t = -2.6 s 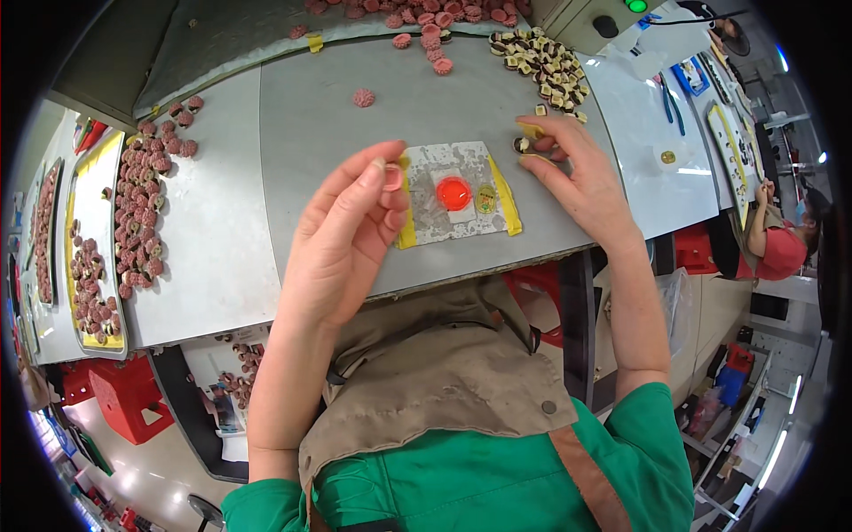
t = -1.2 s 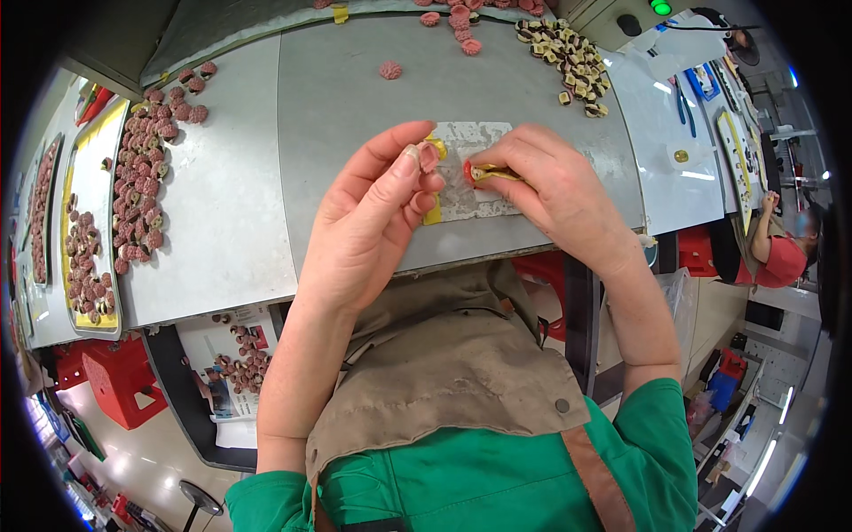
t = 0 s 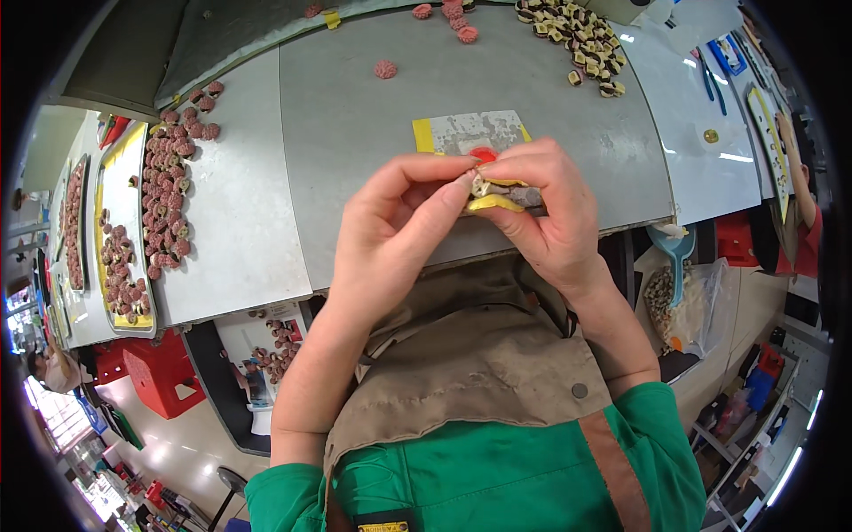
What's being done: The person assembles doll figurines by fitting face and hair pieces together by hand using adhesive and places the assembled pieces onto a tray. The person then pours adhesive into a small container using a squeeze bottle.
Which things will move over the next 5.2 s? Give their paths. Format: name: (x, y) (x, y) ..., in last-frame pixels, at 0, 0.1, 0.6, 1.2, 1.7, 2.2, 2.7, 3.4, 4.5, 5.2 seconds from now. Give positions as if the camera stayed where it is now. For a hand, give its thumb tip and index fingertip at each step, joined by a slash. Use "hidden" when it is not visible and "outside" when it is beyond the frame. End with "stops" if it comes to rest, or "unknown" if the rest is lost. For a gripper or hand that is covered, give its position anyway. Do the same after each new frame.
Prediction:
pink doll hair piece: (471, 181) (480, 190) (494, 179) hidden hidden hidden hidden hidden hidden hidden
cream and brown doll face piece: (481, 186) (492, 197) (503, 184) hidden hidden hidden hidden hidden hidden hidden
pink doll hair piece: (385, 69) (385, 69) (385, 69) (385, 69) (382, 102) (378, 142) (403, 156) (408, 157) (442, 165) (482, 196)
cream and brown doll face piece: (575, 77) (575, 77) (575, 77) (575, 77) (575, 77) (568, 99) (534, 106) (463, 172) (459, 169) (499, 198)
left hand: (459, 191)/(459, 158) (473, 189)/(465, 148) (510, 200)/(484, 136) (113, 282)/(105, 270) (368, 66)/(378, 42) (341, 135)/(361, 108) (341, 158)/(376, 127) (340, 169)/(375, 137) (390, 168)/(418, 149) (496, 205)/(456, 138)
right hand: (479, 204)/(489, 167) (476, 213)/(490, 161) (485, 199)/(500, 170) (472, 270)/(483, 214) (594, 98)/(588, 73) (567, 104)/(568, 89) (548, 99)/(549, 87) (482, 179)/(465, 156) (464, 182)/(456, 149) (470, 218)/(477, 174)

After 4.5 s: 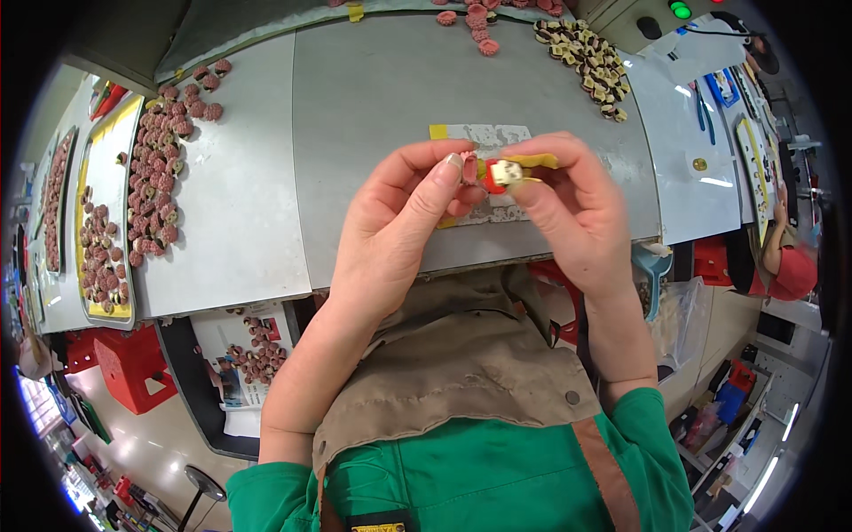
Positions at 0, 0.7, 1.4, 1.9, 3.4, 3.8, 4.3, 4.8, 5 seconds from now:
pink doll hair piece: (469, 168) (508, 202) hidden hidden hidden hidden hidden hidden hidden
cream and brown doll face piece: (505, 173) (533, 205) hidden hidden hidden hidden hidden hidden hidden
pink doll hair piece: (489, 48) (489, 48) (489, 48) (489, 48) (445, 149) (445, 150) (445, 156) (470, 165) (483, 165)
cream and brown doll face piece: hidden hidden hidden hidden (598, 131) (592, 136) (504, 172) (516, 163) (506, 166)
left hand: (449, 162)/(467, 148) (536, 212)/(505, 143) (442, 241)/(420, 163) (110, 196)/(102, 189) (458, 134)/(469, 105) (430, 144)/(455, 116) (429, 156)/(450, 123) (460, 153)/(476, 142) (486, 158)/(493, 147)
right hand: (515, 186)/(510, 154) (506, 222)/(524, 180) (503, 253)/(518, 210) (657, 168)/(658, 154) (598, 144)/(602, 121) (599, 147)/(596, 129) (520, 182)/(510, 161) (529, 178)/(521, 153) (519, 181)/(515, 151)

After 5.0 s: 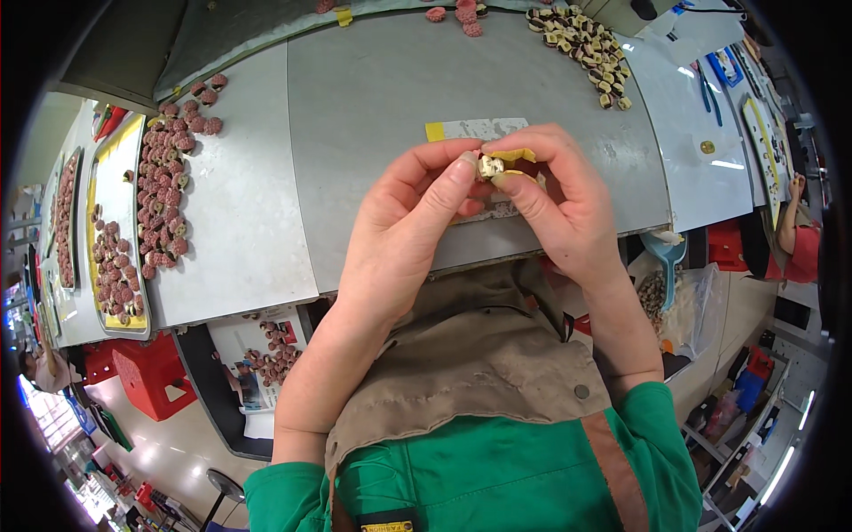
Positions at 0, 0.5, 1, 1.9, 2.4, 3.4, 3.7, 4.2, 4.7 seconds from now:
pink doll hair piece: (475, 165) (502, 197) (496, 193) hidden hidden hidden hidden hidden hidden
cream and brown doll face piece: (490, 168) (523, 201) (516, 189) hidden hidden hidden hidden hidden hidden
pink doll hair piece: (435, 15) (435, 15) (435, 15) (435, 15) (436, 23) (441, 169) (430, 163) stops
cream and brown doll face piece: hidden hidden hidden hidden (635, 95) (579, 123) (572, 125) (564, 130) (510, 164)
left hand: (465, 162)/(476, 148) (510, 190)/(489, 138) (519, 200)/(499, 139) (132, 189)/(123, 179) (466, 21)/(458, 9) (432, 167)/(452, 133) (403, 158)/(436, 127) (395, 162)/(426, 134) (399, 170)/(421, 134)
right hand: (504, 182)/(498, 151) (495, 217)/(512, 172) (501, 194)/(513, 174) (623, 148)/(626, 125) (630, 99)/(636, 79) (568, 135)/(574, 114) (579, 142)/(579, 111) (578, 133)/(575, 118) (526, 171)/(524, 146)

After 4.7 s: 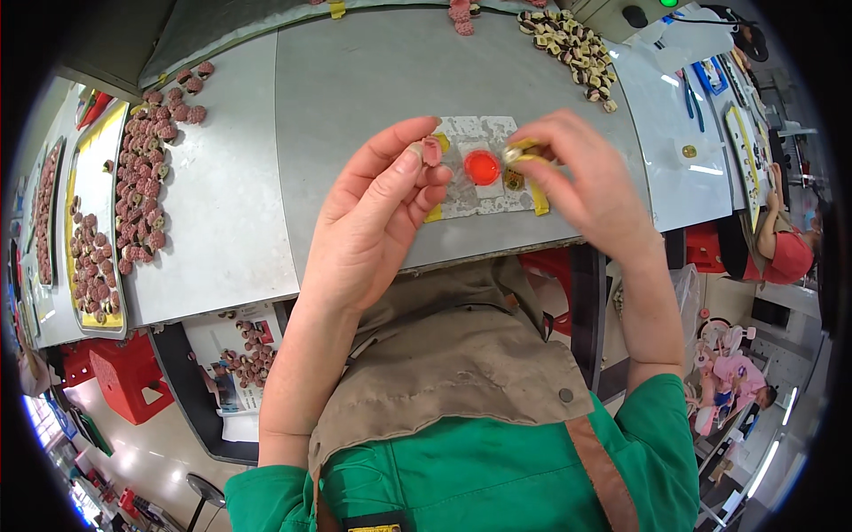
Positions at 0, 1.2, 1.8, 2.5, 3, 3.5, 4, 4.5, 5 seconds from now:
pink doll hair piece: (430, 152) (495, 142) (511, 153) (514, 178) (518, 159) hidden hidden hidden hidden
cream and brown doll face piece: (511, 157) (496, 151) (513, 159) (511, 188) (515, 172) hidden hidden hidden hidden
pink doll hair piece: (463, 28) (463, 28) (463, 28) (463, 28) (463, 28) (463, 28) (463, 28) (413, 84) (420, 107)
cream and brown doll face piece: hidden hidden hidden hidden hidden (639, 82) (587, 102) (610, 117) (598, 125)
left hand: (404, 153)/(427, 120) (471, 157)/(477, 131) (483, 165)/(483, 142) (511, 195)/(483, 130) (520, 186)/(497, 126) (95, 205)/(91, 201) (494, 22)/outside (466, 77)/(467, 59) (399, 101)/(397, 84)
right hand: (527, 164)/(526, 140) (503, 165)/(502, 138) (508, 183)/(521, 149) (486, 206)/(507, 159) (497, 175)/(521, 148) (635, 95)/(639, 76) (599, 114)/(600, 95) (618, 132)/(621, 115) (604, 139)/(605, 122)

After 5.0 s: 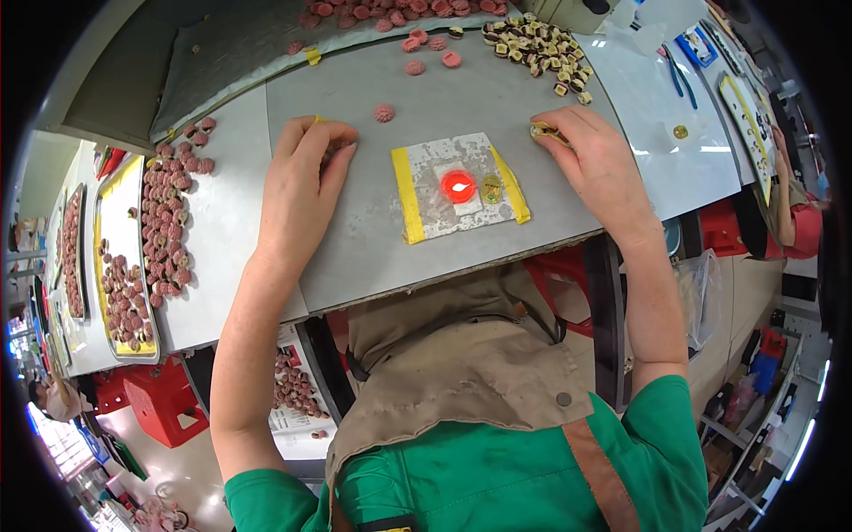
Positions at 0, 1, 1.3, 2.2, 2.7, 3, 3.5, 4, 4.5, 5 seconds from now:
pink doll hair piece: (394, 138) (406, 190) (399, 186) (429, 187) (437, 214) (446, 216) (443, 206) (438, 211) (446, 209) hidden
cream and brown doll face piece: (538, 130) (436, 192) (437, 198) (436, 190) (450, 215) (458, 207) (457, 203) (458, 210) (458, 198) hidden
left hand: (348, 152)/(345, 138) (355, 197)/(382, 166) (354, 198)/(378, 169) (411, 208)/(409, 184) (443, 221)/(413, 166) (460, 218)/(420, 163) (455, 207)/(420, 154) (464, 205)/(438, 151) (449, 173)/(452, 148) (241, 245)/(239, 210)
right hand: (546, 142)/(545, 125) (455, 200)/(441, 184) (458, 204)/(442, 188) (442, 204)/(437, 182) (433, 230)/(433, 197) (441, 213)/(448, 190) (446, 210)/(461, 181) (451, 220)/(465, 187) (452, 217)/(466, 178) (449, 273)/(441, 253)

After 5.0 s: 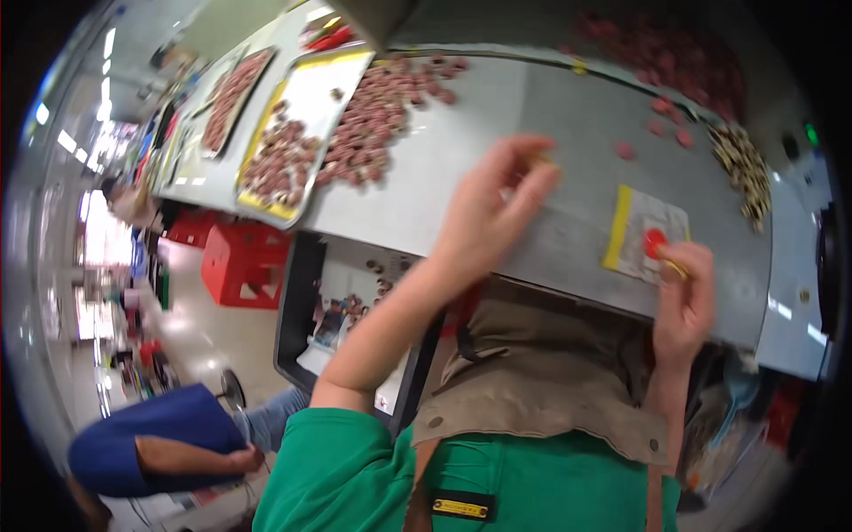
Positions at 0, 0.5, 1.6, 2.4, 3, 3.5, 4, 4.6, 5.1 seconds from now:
pink doll hair piece: (624, 150) (624, 150) (610, 207) (607, 201) (607, 203) (622, 212) (629, 220) (633, 247) (648, 267)
cream and brown doll face piece: hidden hidden (703, 198) (642, 217) (640, 224) (655, 216) (649, 219) (656, 243) (640, 270)
left hand: (540, 169)/(541, 145) (376, 105)/(368, 90) (619, 184)/(633, 176) (600, 187)/(617, 177) (600, 191)/(615, 177) (622, 200)/(629, 193) (638, 215)/(641, 201) (655, 250)/(649, 192) (625, 269)/(628, 219)
right hand: (660, 269)/(664, 254) (740, 252)/(740, 244) (698, 203)/(709, 188) (652, 228)/(649, 210) (648, 235)/(643, 216) (656, 225)/(655, 211) (645, 228)/(655, 209) (635, 241)/(658, 224) (619, 272)/(642, 251)

